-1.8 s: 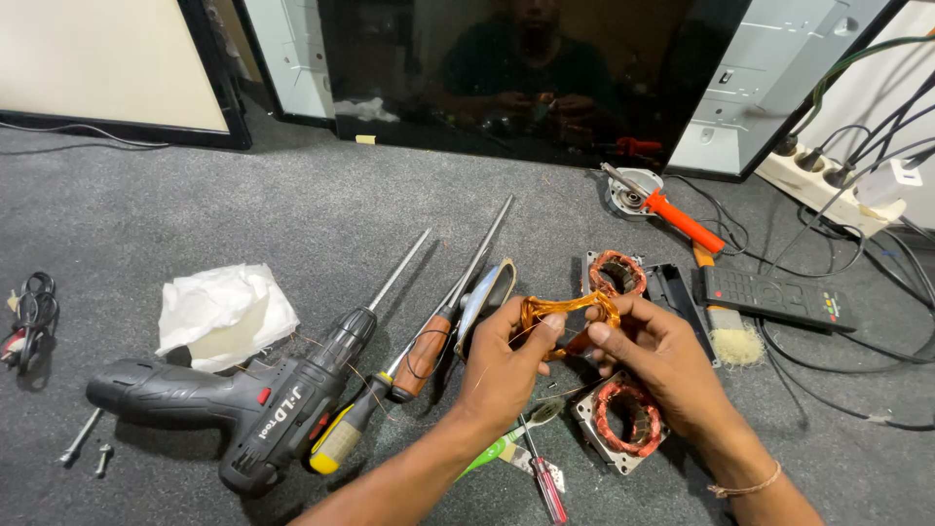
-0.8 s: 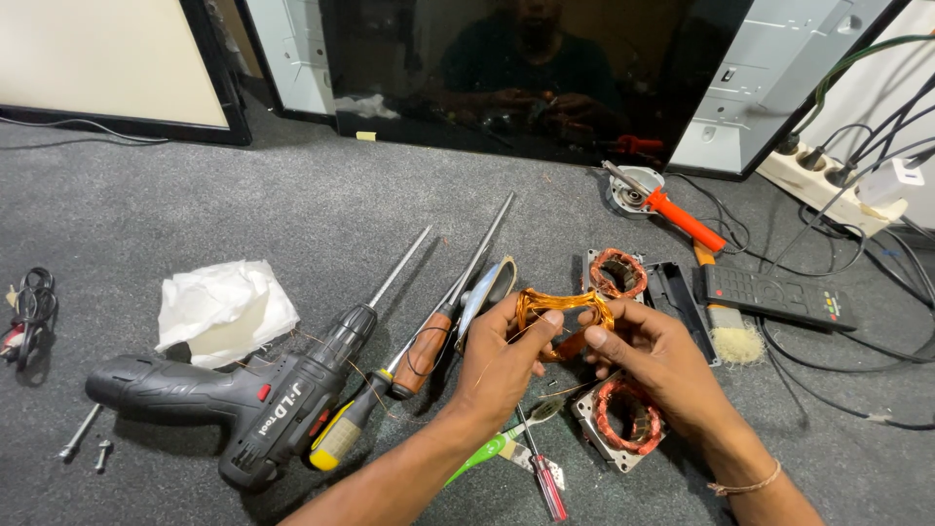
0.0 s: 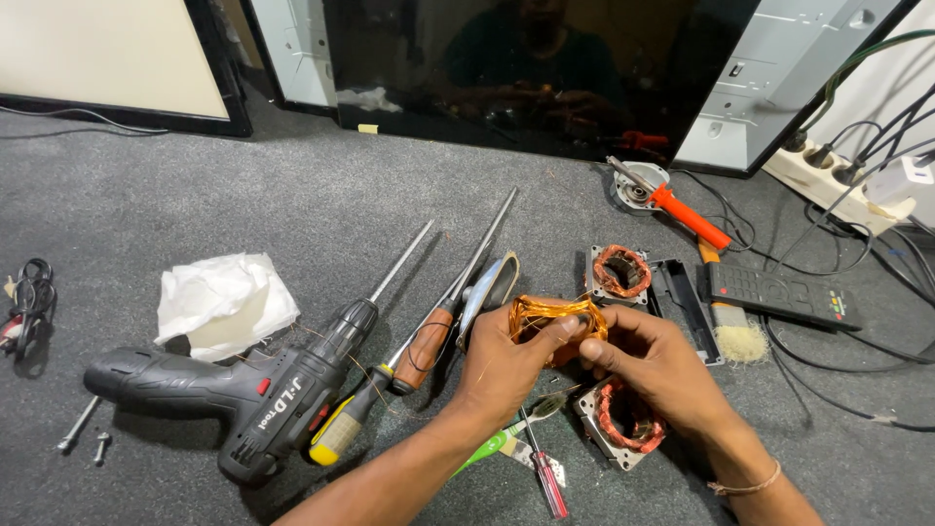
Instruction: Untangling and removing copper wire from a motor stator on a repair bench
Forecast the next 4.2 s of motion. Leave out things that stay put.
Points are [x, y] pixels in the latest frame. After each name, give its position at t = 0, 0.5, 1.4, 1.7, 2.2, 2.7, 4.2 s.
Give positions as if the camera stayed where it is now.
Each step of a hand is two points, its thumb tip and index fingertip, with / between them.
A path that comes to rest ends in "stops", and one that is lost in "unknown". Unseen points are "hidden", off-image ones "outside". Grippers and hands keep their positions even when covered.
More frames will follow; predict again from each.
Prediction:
copper wire coil: [560, 314] [555, 318] [558, 317] [565, 315] [609, 336] [572, 347] [577, 326]
left hand: [576, 321]/[579, 313] [575, 326]/[581, 322] [554, 327]/[553, 323] [566, 329]/[568, 322] [558, 332]/[612, 328] [594, 339]/[588, 368] [582, 333]/[559, 375]
right hand: [582, 346]/[574, 336] [579, 357]/[569, 342] [584, 343]/[573, 334] [592, 331]/[573, 326] [626, 302]/[597, 299] [593, 328]/[573, 310] [604, 320]/[573, 308]

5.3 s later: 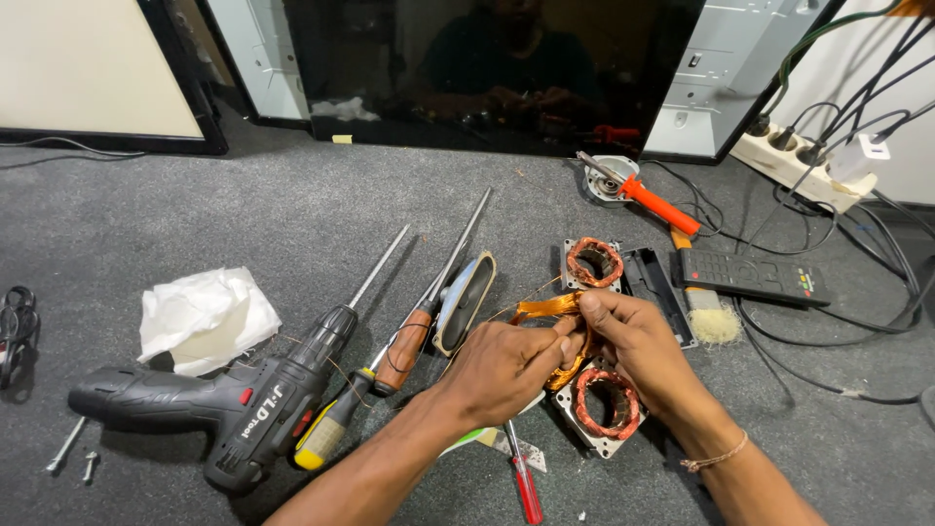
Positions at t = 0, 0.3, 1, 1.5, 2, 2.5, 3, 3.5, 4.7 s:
copper wire coil: [565, 321] [567, 318] [563, 324] [566, 324] [563, 327] [568, 333] [570, 348] [570, 326] [571, 320]
left hand: [570, 340]/[529, 371] [569, 339]/[539, 361] [533, 330]/[537, 333] [559, 343]/[529, 350] [542, 318]/[548, 326] [553, 328]/[541, 333] [568, 350]/[531, 375] [563, 336]/[556, 324] [559, 341]/[547, 321]
right hand: [572, 291]/[552, 318] [587, 295]/[567, 329] [579, 300]/[566, 334] [560, 298]/[553, 328] [569, 296]/[562, 333] [565, 301]/[555, 327] [571, 310]/[557, 326] [570, 298]/[558, 317] [586, 294]/[577, 308]

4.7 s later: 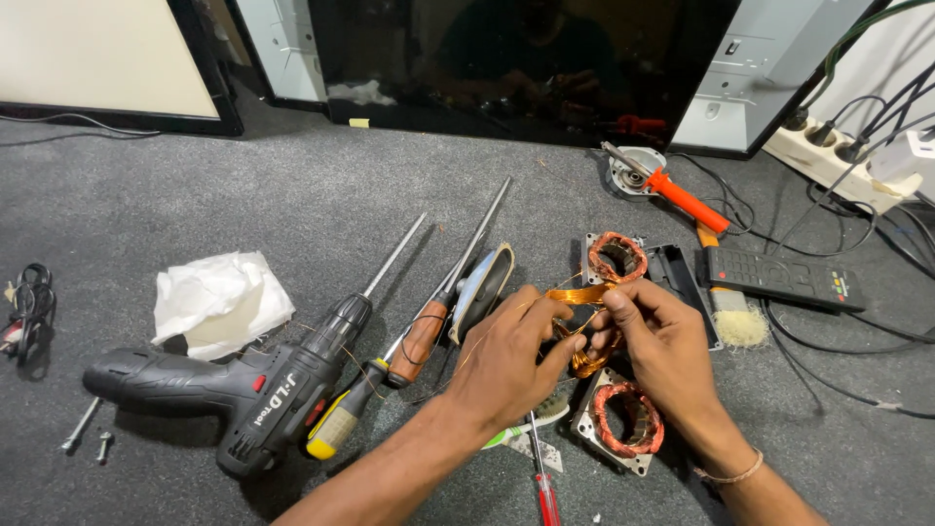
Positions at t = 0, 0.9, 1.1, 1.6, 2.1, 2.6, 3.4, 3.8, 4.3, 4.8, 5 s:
copper wire coil: [590, 319] [598, 331] [599, 332] [595, 340] [598, 337] [588, 348] [582, 366] [581, 355] [574, 312] [582, 305] [585, 301]
left hand: [578, 339]/[566, 319] [589, 340]/[572, 329] [590, 335]/[582, 325] [578, 334]/[579, 331] [583, 334]/[576, 333] [588, 334]/[566, 336] [571, 335]/[552, 336] [569, 332]/[555, 329] [559, 305]/[545, 317] [573, 325]/[564, 326] [571, 324]/[570, 311]
right hand: [607, 291]/[597, 306] [602, 290]/[589, 315] [603, 287]/[590, 322] [594, 292]/[591, 336] [611, 288]/[596, 338] [593, 311]/[595, 350] [582, 326]/[564, 332] [584, 317]/[565, 318] [588, 322]/[568, 329] [595, 309]/[600, 354] [598, 305]/[609, 351]

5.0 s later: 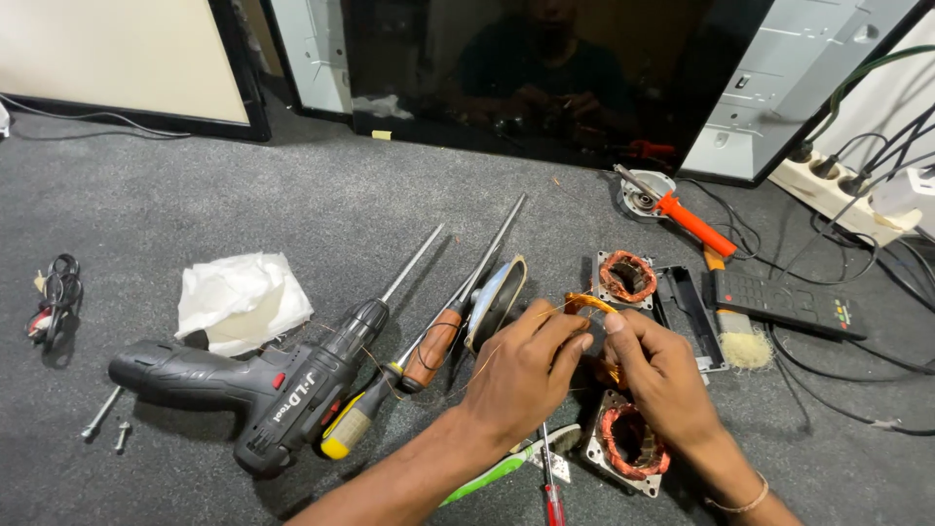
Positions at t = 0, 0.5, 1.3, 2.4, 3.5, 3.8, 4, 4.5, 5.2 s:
copper wire coil: [599, 316] [594, 312] [592, 323] [616, 328] [574, 314] [577, 319] [584, 322] [590, 322] [594, 326]
left hand: [585, 337]/[584, 324] [583, 328]/[580, 323] [585, 333]/[570, 353] [603, 349]/[582, 367] [579, 331]/[579, 342] [584, 338]/[583, 356] [588, 355]/[595, 382] [596, 367]/[589, 393] [576, 326]/[592, 337]
right hand: [611, 320]/[620, 366] [606, 327]/[614, 371] [605, 329]/[624, 372] [652, 293]/[618, 337] [602, 334]/[578, 298] [602, 333]/[580, 303] [607, 330]/[584, 305] [618, 329]/[589, 310] [624, 315]/[603, 287]

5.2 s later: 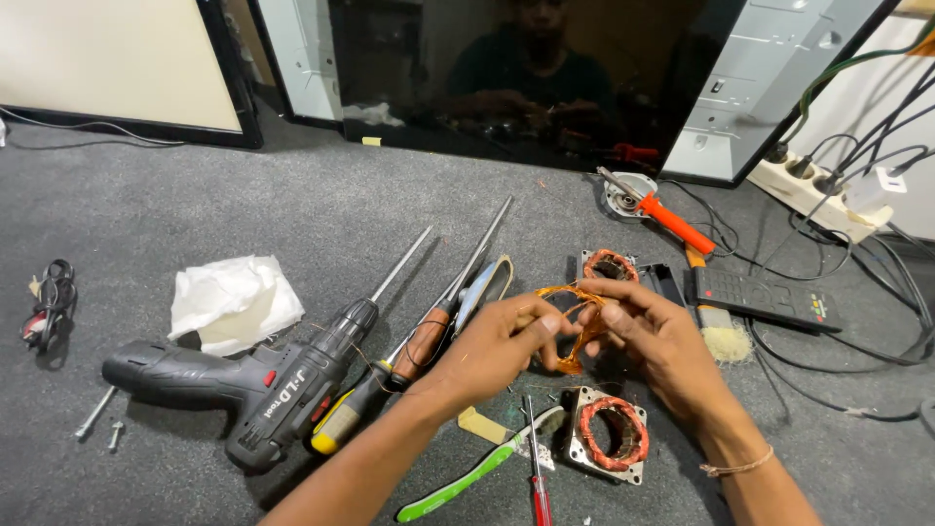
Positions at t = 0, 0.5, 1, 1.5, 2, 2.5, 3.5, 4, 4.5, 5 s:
copper wire coil: [576, 321] [572, 314] [578, 309] [557, 303] [565, 306] [576, 309] [571, 301] [582, 306] [576, 302] [553, 299]
left hand: [557, 321]/[573, 332] [544, 313]/[559, 301] [550, 303]/[546, 286] [544, 305]/[549, 303] [550, 311]/[554, 304] [556, 318]/[565, 312] [555, 321]/[553, 351] [557, 324]/[550, 338] [552, 309]/[563, 327] [527, 290]/[537, 322]
right hand: [604, 309]/[585, 284] [573, 328]/[578, 280] [599, 306]/[595, 293] [562, 354]/[562, 335] [554, 363]/[553, 334] [580, 330]/[564, 341] [606, 325]/[597, 365] [654, 302]/[677, 347] [639, 304]/[671, 347] [607, 326]/[585, 353]

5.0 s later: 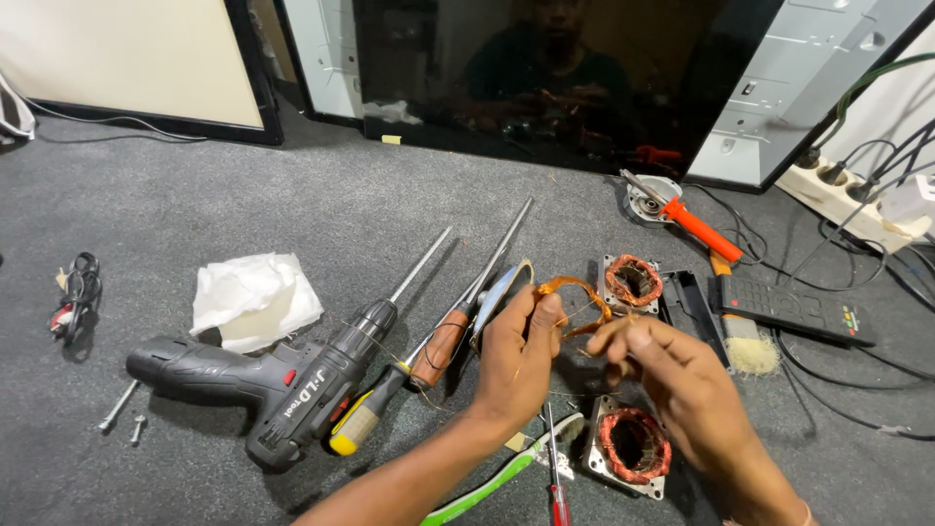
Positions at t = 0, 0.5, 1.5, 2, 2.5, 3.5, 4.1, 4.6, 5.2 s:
copper wire coil: [577, 307] [583, 329] [643, 337] [597, 332] [588, 325] [565, 302] [561, 300] [561, 314] [510, 286]
left hand: [551, 297]/[559, 329] [599, 327]/[598, 320] [658, 422]/[647, 346] [615, 371]/[595, 361] [559, 295]/[570, 355] [514, 264]/[514, 332] [510, 256]/[497, 321] [530, 287]/[497, 336] [519, 280]/[470, 324]
right hand: [633, 336]/[609, 363] [675, 319]/[658, 322] [683, 327]/[681, 330] [658, 343]/[654, 346] [633, 366]/[643, 364] [665, 352]/[629, 335] [647, 357]/[676, 380] [628, 381]/[654, 398] [699, 367]/[712, 392]

